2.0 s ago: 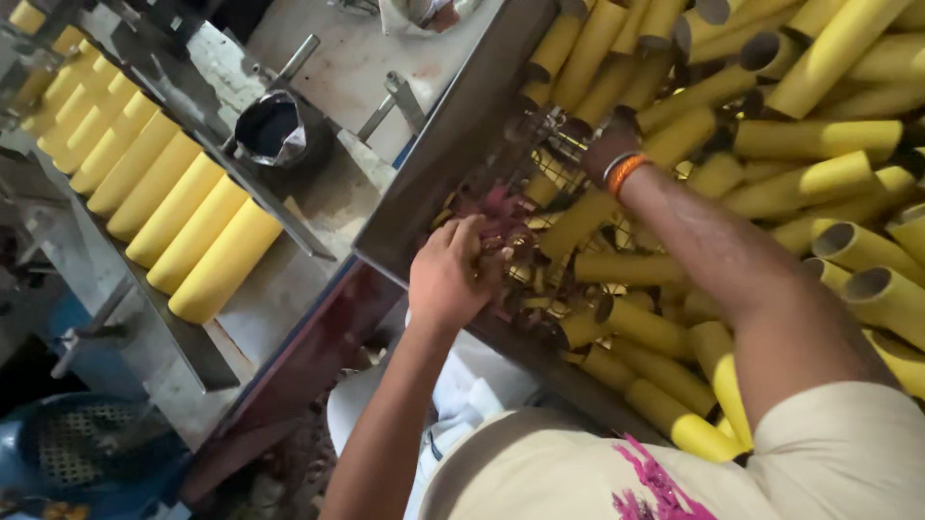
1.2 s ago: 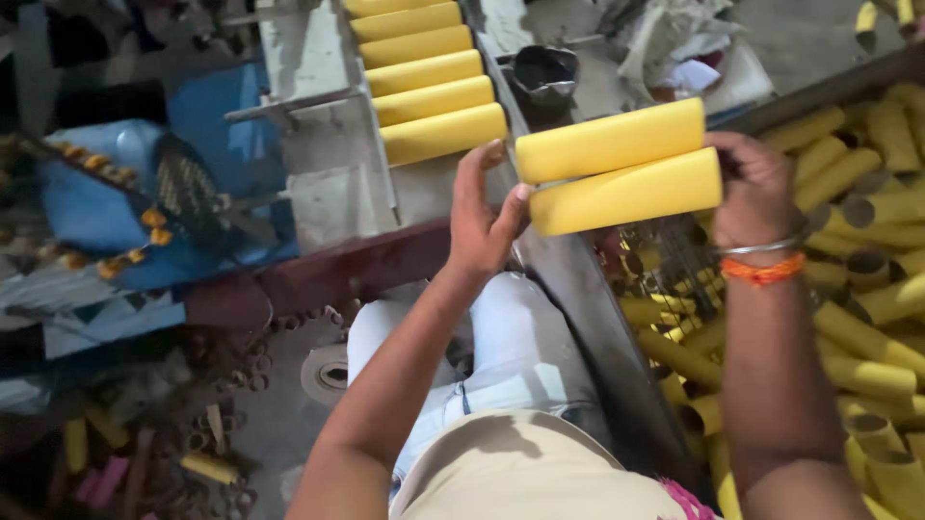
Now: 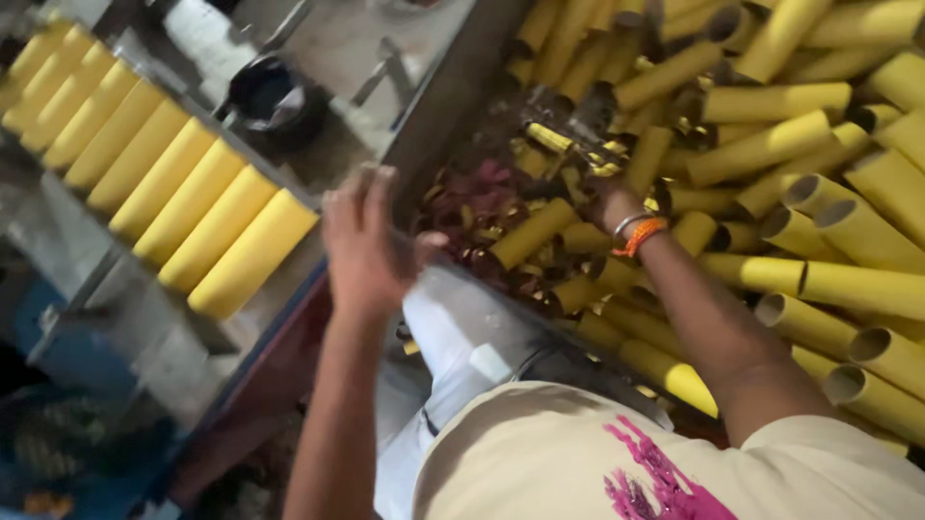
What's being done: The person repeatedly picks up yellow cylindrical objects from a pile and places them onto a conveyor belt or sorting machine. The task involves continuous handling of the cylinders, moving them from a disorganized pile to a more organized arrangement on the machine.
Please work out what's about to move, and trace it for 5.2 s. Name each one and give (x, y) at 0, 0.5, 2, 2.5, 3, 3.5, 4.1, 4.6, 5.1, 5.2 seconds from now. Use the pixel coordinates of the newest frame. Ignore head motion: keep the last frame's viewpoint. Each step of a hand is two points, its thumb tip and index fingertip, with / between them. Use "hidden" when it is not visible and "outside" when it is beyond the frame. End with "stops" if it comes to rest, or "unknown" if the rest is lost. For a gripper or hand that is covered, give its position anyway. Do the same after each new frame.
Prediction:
pair of yellow cardboard tubes: hidden hidden (370, 227) (234, 244) (167, 231) stops
pair of yellow cardboard tubes: hidden hidden hidden hidden hidden hidden (650, 163) (459, 165) (297, 220) (213, 262)
left hand: (439, 237)/(383, 173) (525, 232)/(506, 186) (323, 285)/(266, 250) (301, 259)/(193, 206) (412, 244)/(353, 185) (513, 265)/(496, 213) (513, 252)/(503, 204) (431, 292)/(369, 236) (282, 313)/(165, 295) (281, 293)/(135, 261)
right hand: (577, 202)/(582, 181) (633, 159)/(643, 126) (439, 147)/(426, 117) (260, 201)/(246, 170) (530, 235)/(534, 226) (760, 143)/(824, 98) (682, 152)/(678, 143) (548, 103)/(550, 80) (365, 139)/(347, 110) (294, 154)/(276, 131)

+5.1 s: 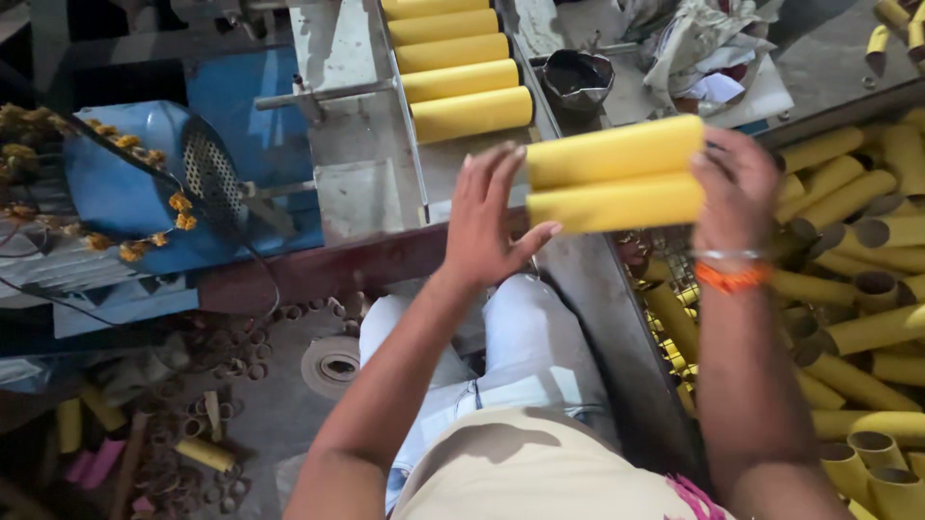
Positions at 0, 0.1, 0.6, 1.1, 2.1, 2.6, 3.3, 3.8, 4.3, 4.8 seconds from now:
pair of yellow cardboard tubes: (614, 176) (562, 157) (515, 152) (512, 104) stops
pair of yellow cardboard tubes: hidden hidden hidden hidden hidden (770, 205) (496, 153) (466, 101) stops
left hand: (556, 228)/(515, 152) (555, 215)/(516, 115) (523, 213)/(507, 118) (687, 315)/(709, 260) (690, 298)/(694, 259) (641, 244)/(626, 190) (517, 197)/(487, 116) (694, 279)/(706, 209) (690, 285)/(697, 241) (690, 270)/(696, 230)
right hand: (695, 162)/(706, 136) (625, 134)/(631, 111) (665, 213)/(663, 207) (726, 347)/(745, 335) (736, 356)/(735, 353) (863, 222)/(876, 211) (633, 151)/(626, 136) (677, 336)/(685, 303) (642, 303)/(643, 279) (710, 269)/(726, 270)

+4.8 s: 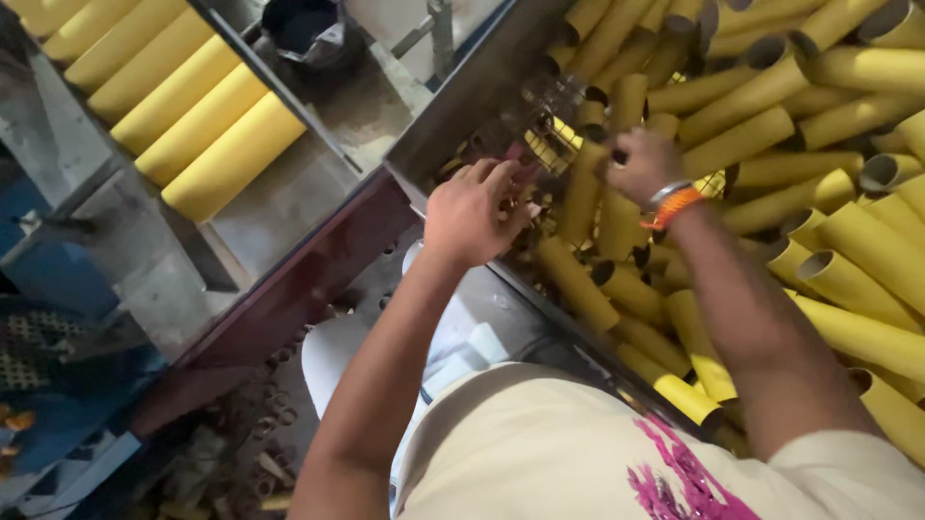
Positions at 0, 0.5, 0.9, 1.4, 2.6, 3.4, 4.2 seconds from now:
pair of yellow cardboard tubes: (600, 207) (443, 186) (291, 189) (260, 206) (190, 120) stops
pair of yellow cardboard tubes: hidden hidden hidden hidden hidden (455, 122) (257, 191)
left hand: (530, 211)/(516, 165) (458, 252)/(359, 164) (366, 248)/(238, 167) (328, 234)/(237, 159) (540, 210)/(521, 153) (412, 272)/(385, 243) (339, 225)/(240, 140)
right hand: (592, 164)/(612, 152) (514, 111)/(520, 71) (340, 115)/(338, 81) (362, 134)/(369, 107) (609, 281)/(597, 276) (558, 43)/(558, 1) (389, 110)/(381, 103)

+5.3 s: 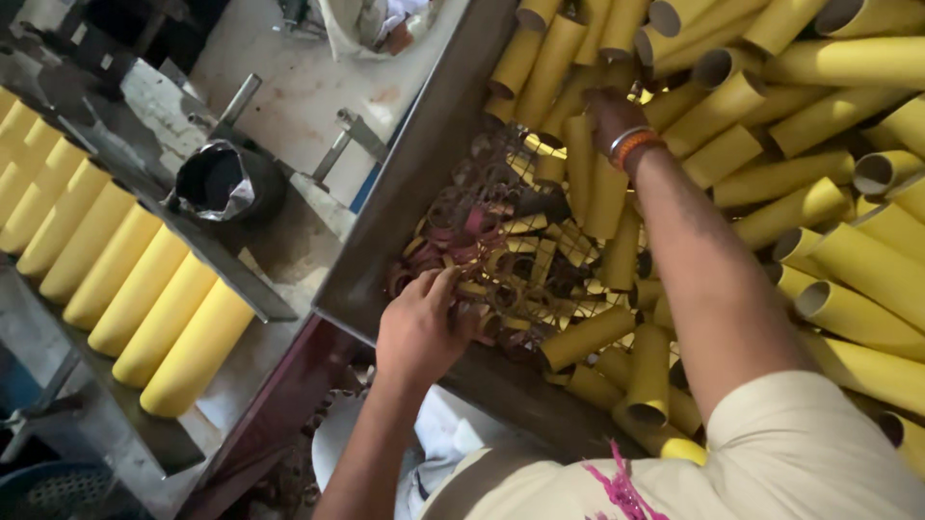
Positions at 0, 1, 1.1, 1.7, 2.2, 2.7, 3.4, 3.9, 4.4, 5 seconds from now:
pair of yellow cardboard tubes: (596, 176) (507, 180) (438, 184) (163, 352) (127, 294) stops
yellow cardboard tube: hidden hidden hidden hidden hidden hidden hidden (502, 251) (214, 311) (108, 286)
left hand: (476, 309)/(455, 267) (479, 320)/(464, 299) (456, 346)/(451, 326) (267, 337)/(140, 292) (344, 292)/(260, 246) (456, 280)/(428, 231) (449, 254)/(432, 235) (453, 294)/(381, 223) (263, 305)/(205, 264) (431, 265)/(409, 228)
right hand: (582, 108)/(580, 105) (581, 144)/(590, 92) (522, 137)/(527, 86) (200, 275)/(187, 260) (561, 219)/(551, 202) (544, 235)/(506, 208) (596, 293)/(603, 276) (597, 173)/(565, 168) (402, 211)/(394, 196) (489, 272)/(476, 219)

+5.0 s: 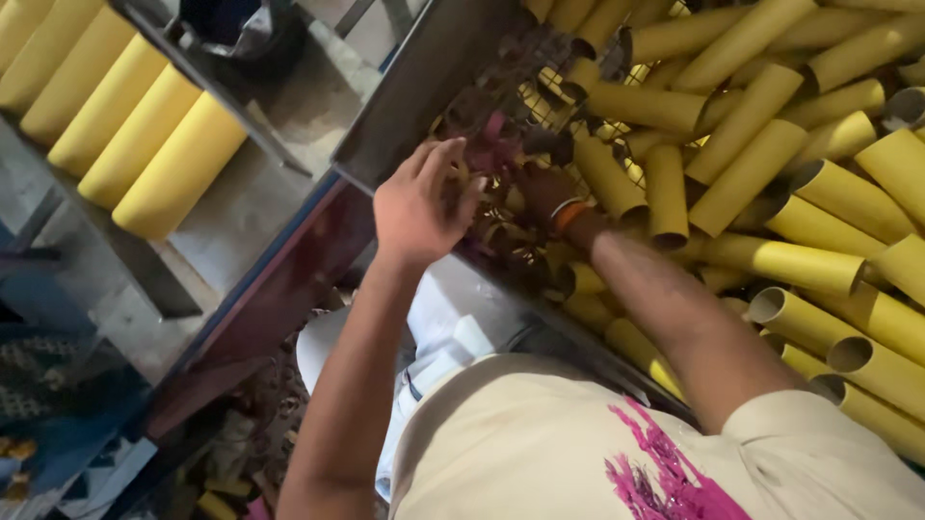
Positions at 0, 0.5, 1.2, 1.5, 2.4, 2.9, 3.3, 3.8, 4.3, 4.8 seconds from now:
yellow cardboard tube: hidden hidden (358, 185) (214, 201) (122, 165) stops
pair of yellow cardboard tubes: hidden hidden hidden hidden hidden hidden (671, 175) (286, 120) (218, 182) (134, 145)
left hand: (481, 180)/(463, 135) (480, 190)/(466, 157) (436, 201)/(347, 117) (254, 205)/(200, 147) (491, 229)/(479, 188) (489, 231)/(477, 194) (489, 222)/(475, 182) (344, 211)/(184, 118) (281, 240)/(170, 149) (489, 206)/(457, 133)
right hand: (515, 213)/(507, 156) (576, 172)/(590, 148) (404, 169)/(392, 71) (475, 152)/(478, 107) (657, 186)/(659, 195) (687, 55)/(727, 15) (685, 108)/(682, 85) (356, 47)/outside (414, 134)/(415, 113) (579, 192)/(590, 156)

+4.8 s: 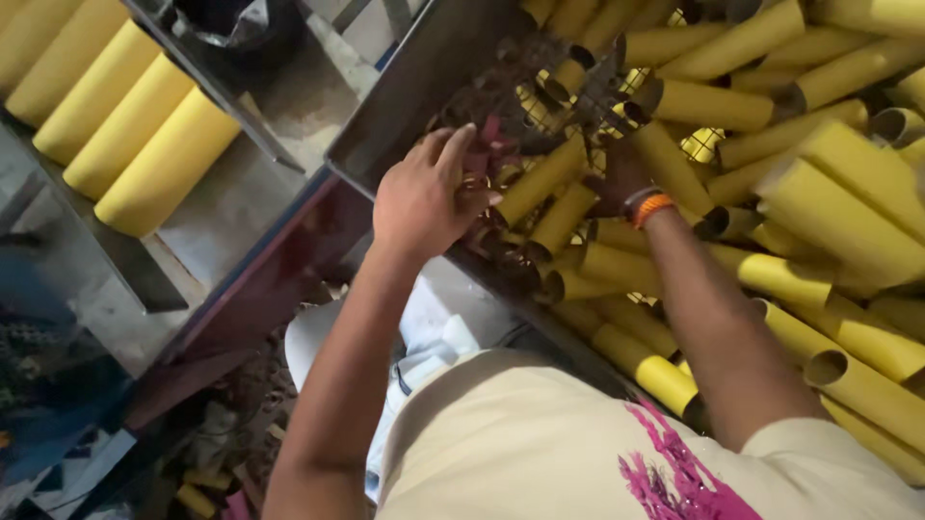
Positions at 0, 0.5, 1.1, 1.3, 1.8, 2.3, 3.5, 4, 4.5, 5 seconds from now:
pair of yellow cardboard tubes: (551, 201) (540, 212) (190, 175) (122, 208) (84, 195) (84, 195) (84, 195) (84, 195) (84, 195) hidden
pair of yellow cardboard tubes: hidden hidden hidden hidden hidden hidden (236, 237) (154, 232) (102, 214) (102, 214)
left hand: (497, 193)/(465, 117) (490, 183)/(470, 130) outside/(406, 515) outside/(366, 509) (429, 500)/(435, 401) (494, 303)/(488, 232) (410, 247)/(284, 135) (283, 229)/(181, 156) (477, 217)/(448, 141) (483, 205)/(464, 175)
right hand: (581, 181)/(593, 145) (573, 174)/(572, 153) (337, 6)/outside (184, 78)/(159, 53) (495, 84)/(502, 69) (596, 208)/(612, 164) (460, 81)/(468, 10) (304, 154)/(289, 134) (573, 250)/(558, 218) (559, 207)/(553, 197)

